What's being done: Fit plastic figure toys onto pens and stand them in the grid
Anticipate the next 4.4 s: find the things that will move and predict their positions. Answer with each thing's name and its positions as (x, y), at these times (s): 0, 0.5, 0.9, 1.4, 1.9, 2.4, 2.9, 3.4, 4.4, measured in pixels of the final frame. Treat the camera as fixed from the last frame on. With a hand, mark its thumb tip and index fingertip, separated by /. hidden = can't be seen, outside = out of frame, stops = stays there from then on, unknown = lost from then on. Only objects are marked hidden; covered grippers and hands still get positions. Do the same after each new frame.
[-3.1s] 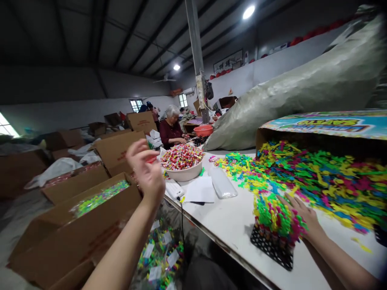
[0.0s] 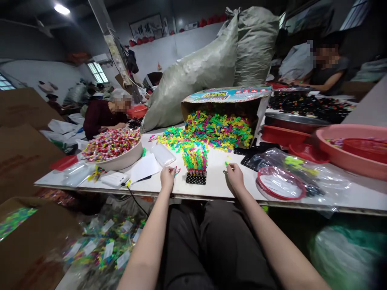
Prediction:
green plastic figure toy: (227, 165) (226, 172) (226, 178) (209, 199) (215, 199) (219, 199) (216, 197) (201, 202) (187, 212)
small patterned pen with blue tip: (176, 171) (182, 173) (182, 173) (182, 173) (182, 173) (182, 173) (174, 170) (204, 212) (213, 200)
small patterned pen with yellow tip: (172, 172) (169, 167) (178, 186) (178, 179) (178, 174) (177, 169) stops
left hand: (175, 169)/(174, 170) (171, 168)/(172, 169) (173, 188)/(180, 189) (205, 207)/(209, 207) (205, 203)/(205, 199) (180, 172)/(178, 171) (180, 178)/(180, 179) (210, 225)/(204, 210) (192, 209)/(187, 213)
right hand: (228, 166)/(228, 166) (227, 175)/(226, 174) (229, 181)/(227, 178) (208, 205)/(203, 199) (207, 199)/(206, 194) (213, 199)/(209, 195) (213, 201)/(208, 195) (204, 211)/(200, 211) (209, 200)/(208, 197)

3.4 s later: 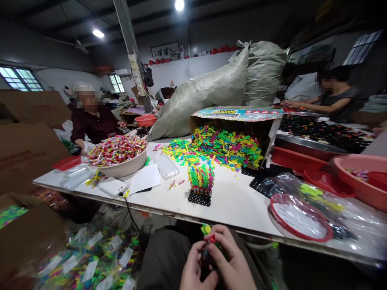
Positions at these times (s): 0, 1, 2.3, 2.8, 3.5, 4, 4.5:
green plastic figure toy: (207, 232) (189, 242) (193, 254) (188, 258) (190, 259) (195, 216) (176, 211)
small patterned pen with blue tip: (209, 245) (221, 230) (222, 238) (219, 245) (220, 251) (213, 239) (195, 226)
left hand: (216, 265)/(207, 241) (195, 240)/(189, 243) (200, 255)/(200, 249) (196, 259)/(197, 253) (199, 260)/(198, 253) (189, 253)/(191, 227) (193, 220)/(194, 214)
right hand: (210, 245)/(204, 243) (217, 230)/(215, 226) (216, 240)/(214, 236) (212, 249)/(209, 243) (214, 258)/(211, 250) (216, 242)/(212, 236) (211, 236)/(208, 231)

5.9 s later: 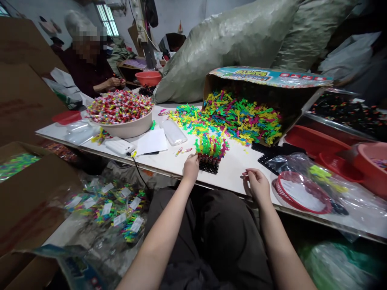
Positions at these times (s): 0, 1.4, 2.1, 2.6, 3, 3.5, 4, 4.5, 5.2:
black grid stand with figure pens: (210, 155) (210, 159) (243, 165) (243, 163) (243, 164) (241, 164) (219, 166) stops
left hand: (199, 158)/(201, 160) (201, 160)/(201, 159) (209, 169)/(208, 155) (209, 168)/(208, 157) (209, 166)/(208, 156) (185, 155)/(184, 148) (185, 156)/(186, 152) (187, 154)/(188, 153) (187, 154)/(188, 153)
right hand: (248, 171)/(246, 171) (229, 175)/(225, 171) (255, 180)/(250, 174) (245, 177)/(246, 176) (242, 177)/(245, 178) (241, 178)/(244, 177) (224, 180)/(221, 178) (240, 141)/(245, 130) (234, 142)/(231, 140)

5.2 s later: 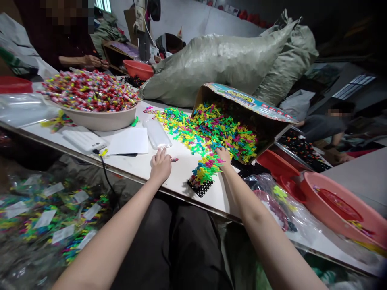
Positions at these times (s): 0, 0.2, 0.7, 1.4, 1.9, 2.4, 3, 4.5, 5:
small patterned pen with yellow tip: (174, 160) (174, 160) (172, 156) (166, 154) (223, 254) (210, 244) (217, 238) (249, 257) (240, 248)
blue plastic figure toy: hidden (223, 154) (234, 156) (234, 180) (207, 254) (203, 250) (197, 241) (204, 251) (204, 246)
blue plastic figure toy: hidden hidden (237, 165) (236, 185) (213, 241) (230, 220) (229, 196) stops
left hand: (170, 161)/(171, 160) (170, 161)/(171, 160) (168, 157)/(169, 155) (161, 158)/(163, 155) (217, 254)/(221, 253) (202, 246)/(204, 235) (206, 245)/(207, 238) (211, 256)/(206, 241) (209, 250)/(208, 242)
right hand: (217, 155)/(214, 152) (222, 155)/(219, 152) (238, 161)/(236, 156) (241, 181)/(237, 176) (219, 246)/(213, 236) (231, 226)/(229, 214) (213, 241)/(209, 231) (241, 252)/(235, 245) (234, 245)/(230, 239)

